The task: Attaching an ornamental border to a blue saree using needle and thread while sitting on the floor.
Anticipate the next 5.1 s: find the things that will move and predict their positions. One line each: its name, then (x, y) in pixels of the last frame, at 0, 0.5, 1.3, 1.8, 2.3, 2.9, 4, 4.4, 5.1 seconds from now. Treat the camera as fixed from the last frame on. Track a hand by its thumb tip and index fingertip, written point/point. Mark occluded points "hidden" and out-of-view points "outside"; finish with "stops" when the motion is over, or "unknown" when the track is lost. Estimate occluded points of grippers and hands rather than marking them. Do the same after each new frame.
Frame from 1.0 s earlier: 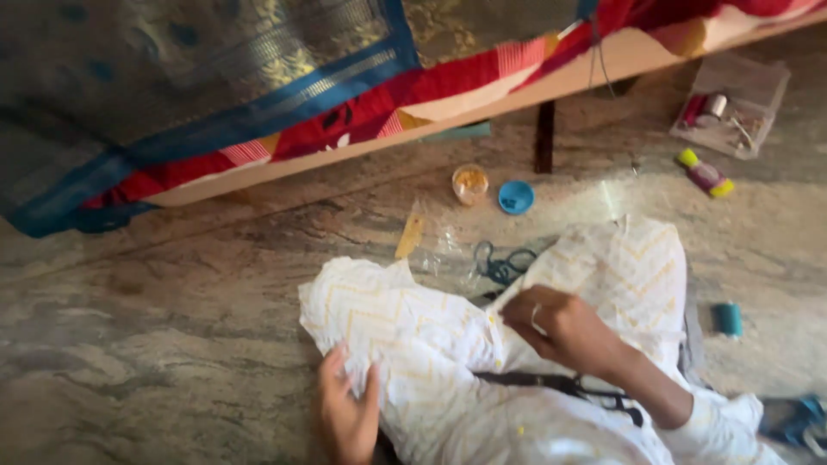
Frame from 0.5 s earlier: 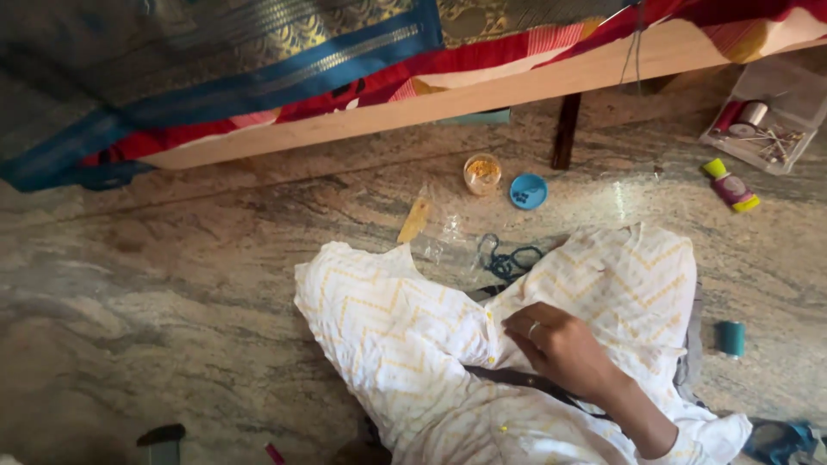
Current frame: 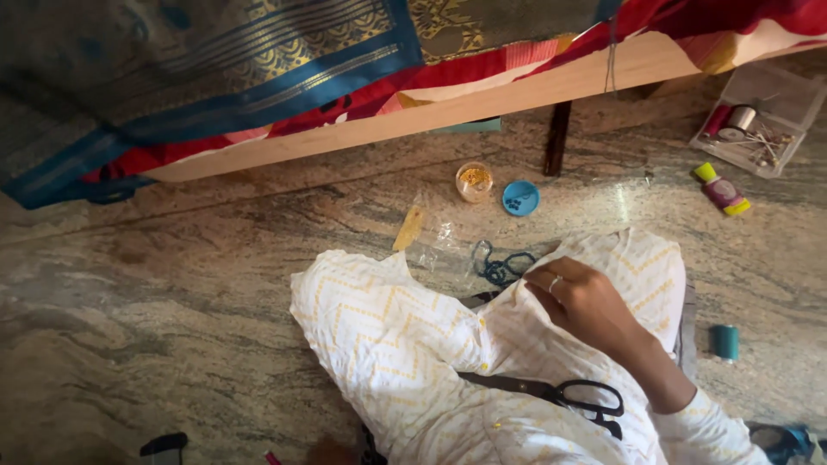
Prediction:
blue and gold saree: (246, 58) (246, 58) (279, 73) (290, 76) (283, 70) (273, 28) (260, 10) (263, 5) (283, 2)
needle with blue thread: (611, 54) (611, 54) hidden hidden (677, 79) (621, 59) (618, 62) (613, 73) (621, 70)
right hand: (530, 291)/(528, 281) (630, 109)/(631, 97) (658, 101)/(641, 95) unknown

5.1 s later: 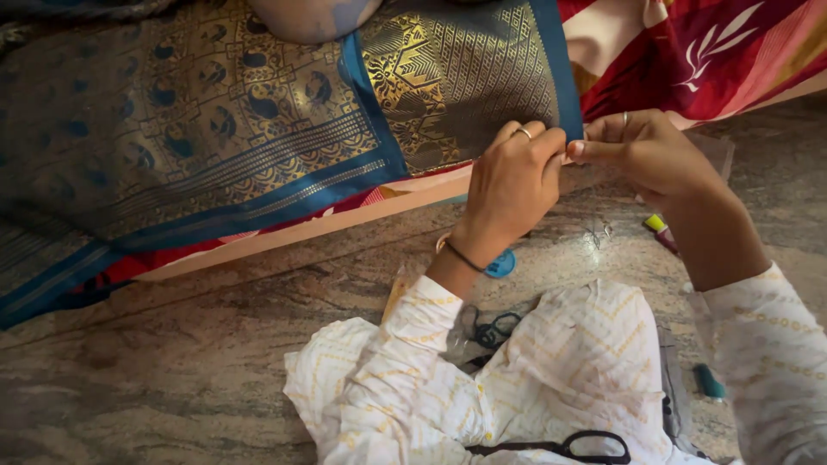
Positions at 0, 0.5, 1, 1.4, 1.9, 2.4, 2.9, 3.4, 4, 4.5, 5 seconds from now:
blue and gold saree: (265, 129) (282, 127) (272, 133) (272, 143) (274, 144) (278, 140) (283, 129) (274, 144) (289, 148) (283, 148) (273, 137)
needle with blue thread: (567, 152) (563, 153) (549, 164) (551, 167) (559, 168) (575, 160) (578, 155) (563, 143) (555, 147) (560, 144) (545, 159)
left hand: (561, 152)/(556, 149) (549, 157)/(543, 158) (544, 174)/(540, 163) (575, 177)/(557, 162) (564, 169)/(558, 168) (575, 152)/(565, 152) (575, 153)/(562, 148) (568, 146)/(561, 145) (570, 148)/(554, 142) (569, 149)/(558, 148) (519, 156)/(538, 159)
right hand: (574, 147)/(575, 149) (575, 148)/(580, 144) (560, 161)/(556, 150) (561, 161)/(559, 149) (571, 159)/(555, 148) (580, 138)/(571, 130) (570, 107)/(564, 100) (575, 136)/(570, 130) (565, 141)/(562, 136) (573, 139)/(570, 133) (560, 146)/(558, 135)

